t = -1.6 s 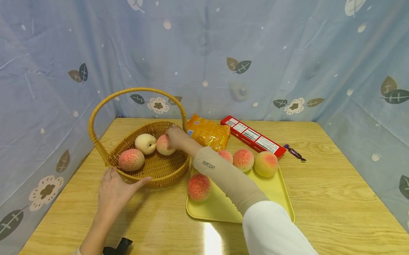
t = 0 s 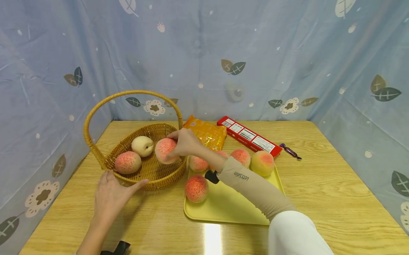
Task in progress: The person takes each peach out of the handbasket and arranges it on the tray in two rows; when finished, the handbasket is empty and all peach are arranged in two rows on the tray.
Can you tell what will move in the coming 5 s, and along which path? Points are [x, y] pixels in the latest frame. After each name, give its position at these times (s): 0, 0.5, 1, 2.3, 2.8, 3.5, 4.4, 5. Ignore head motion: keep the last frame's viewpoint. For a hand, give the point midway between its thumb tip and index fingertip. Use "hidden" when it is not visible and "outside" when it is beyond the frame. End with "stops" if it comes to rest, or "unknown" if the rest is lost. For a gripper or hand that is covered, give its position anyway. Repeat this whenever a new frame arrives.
pink speckled peach: [167, 151] [186, 157] [213, 167] [221, 188] stops
right hand: [166, 149] [186, 155] [213, 165] [222, 189] [223, 188] [206, 166] [142, 139] [144, 145]

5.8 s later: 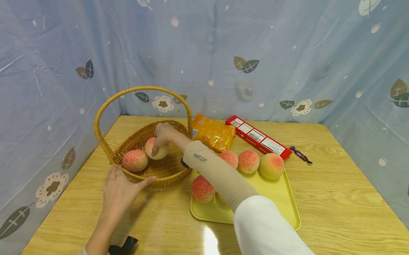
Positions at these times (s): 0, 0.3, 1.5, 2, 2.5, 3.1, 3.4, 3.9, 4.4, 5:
pale cream peach with pink blush: [157, 148] [149, 144] [231, 162] [249, 171] [254, 181] [254, 185] [253, 186] stops
right hand: [154, 147] [150, 143] [234, 159] [252, 169] [256, 179] [255, 183] [255, 185] [255, 185] [255, 183] [246, 171]

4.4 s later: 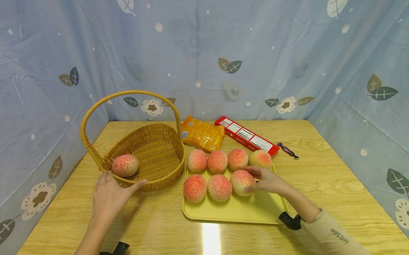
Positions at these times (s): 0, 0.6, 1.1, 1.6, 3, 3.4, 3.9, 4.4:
pink and cream speckled peach: [125, 166] [125, 166] [125, 166] [125, 166] [130, 166] [132, 165] [127, 154] [150, 159]
right hand: [244, 180] [235, 168] [215, 165] [171, 149] [123, 162] [129, 165] [125, 153] [153, 155]

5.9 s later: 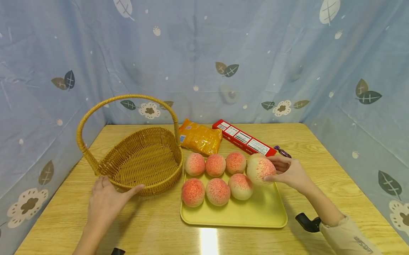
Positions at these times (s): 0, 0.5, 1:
pink and cream speckled peach: [261, 171] [267, 186] [266, 188]
right hand: [267, 169] [268, 185] [265, 187]

